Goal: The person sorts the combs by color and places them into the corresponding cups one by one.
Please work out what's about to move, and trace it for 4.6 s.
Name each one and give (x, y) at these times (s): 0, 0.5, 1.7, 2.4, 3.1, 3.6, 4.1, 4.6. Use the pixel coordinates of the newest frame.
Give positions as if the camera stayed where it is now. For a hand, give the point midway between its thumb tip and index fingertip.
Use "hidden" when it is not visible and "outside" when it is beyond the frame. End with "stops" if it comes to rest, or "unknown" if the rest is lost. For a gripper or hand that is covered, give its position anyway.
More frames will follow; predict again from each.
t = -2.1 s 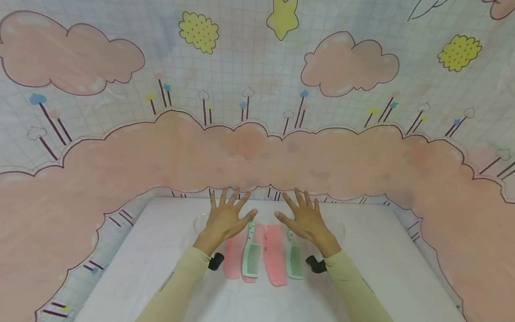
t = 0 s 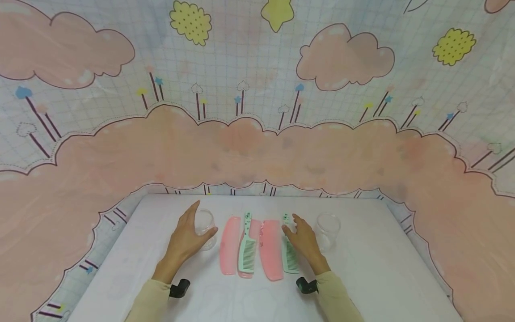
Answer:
mint green comb: (289, 245) (289, 245) (286, 242) (287, 244) (287, 237) (286, 225) (281, 220) (269, 214)
left hand: (202, 214) (196, 221) (195, 222) (196, 228) stops
right hand: (283, 220) (283, 224) (281, 226) (278, 230) (278, 221) (276, 209) (271, 205) (260, 199)

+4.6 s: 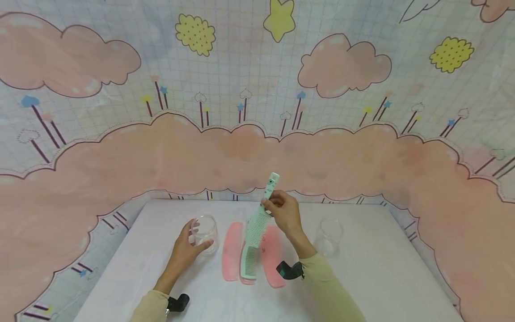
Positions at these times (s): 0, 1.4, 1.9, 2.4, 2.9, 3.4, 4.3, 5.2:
mint green comb: (263, 211) (223, 199) (216, 201) (211, 210) (210, 216) (210, 219) stops
right hand: (258, 199) (222, 189) (214, 192) (208, 200) (206, 205) (206, 211) (217, 212) (238, 217)

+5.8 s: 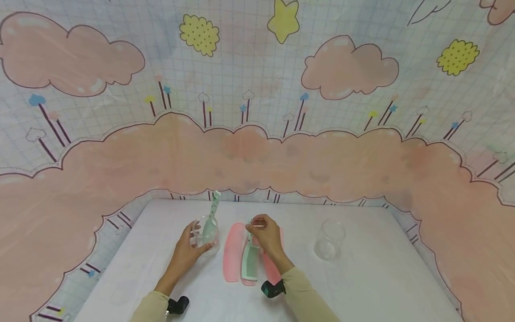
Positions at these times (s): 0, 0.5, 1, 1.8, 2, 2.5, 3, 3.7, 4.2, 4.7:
mint green comb: (250, 250) (250, 250) (249, 249) (250, 249) (251, 249) (254, 247) (251, 245) (252, 243) (252, 235) (254, 227)
right hand: (244, 222) (247, 227) (246, 231) (245, 231) (246, 230) (246, 229) (245, 229) (246, 223) (247, 217) (248, 209)

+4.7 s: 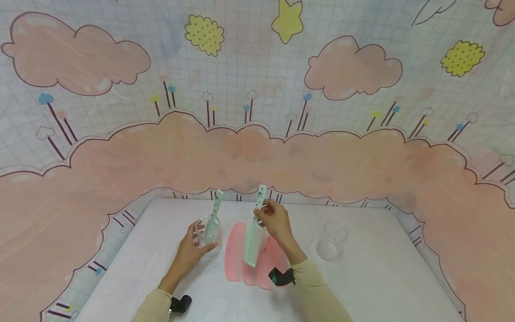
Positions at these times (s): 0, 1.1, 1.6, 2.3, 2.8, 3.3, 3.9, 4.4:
mint green comb: (256, 226) (241, 211) (227, 205) (219, 202) (216, 199) (215, 203) (212, 213) (210, 216)
right hand: (251, 208) (237, 195) (225, 190) (217, 187) (216, 186) (213, 188) (208, 199) (206, 203)

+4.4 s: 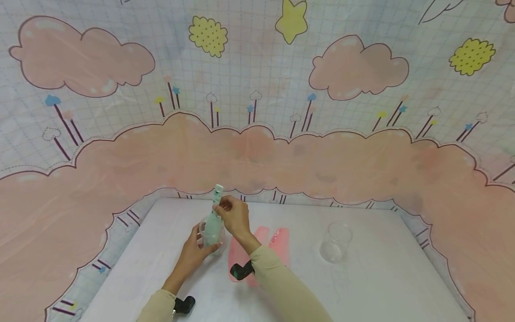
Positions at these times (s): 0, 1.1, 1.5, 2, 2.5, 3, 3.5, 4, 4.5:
right hand: (210, 204) (210, 211) (214, 210) (221, 205) (239, 203) (261, 209) (284, 208) (307, 211) (330, 216)

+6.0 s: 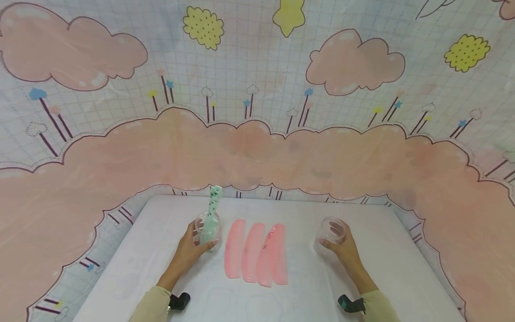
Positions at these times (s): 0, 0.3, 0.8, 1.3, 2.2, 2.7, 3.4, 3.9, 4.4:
left hand: (203, 229) (201, 229) (191, 220) (198, 216) (249, 221) (258, 229) (262, 239) (265, 243) (262, 244)

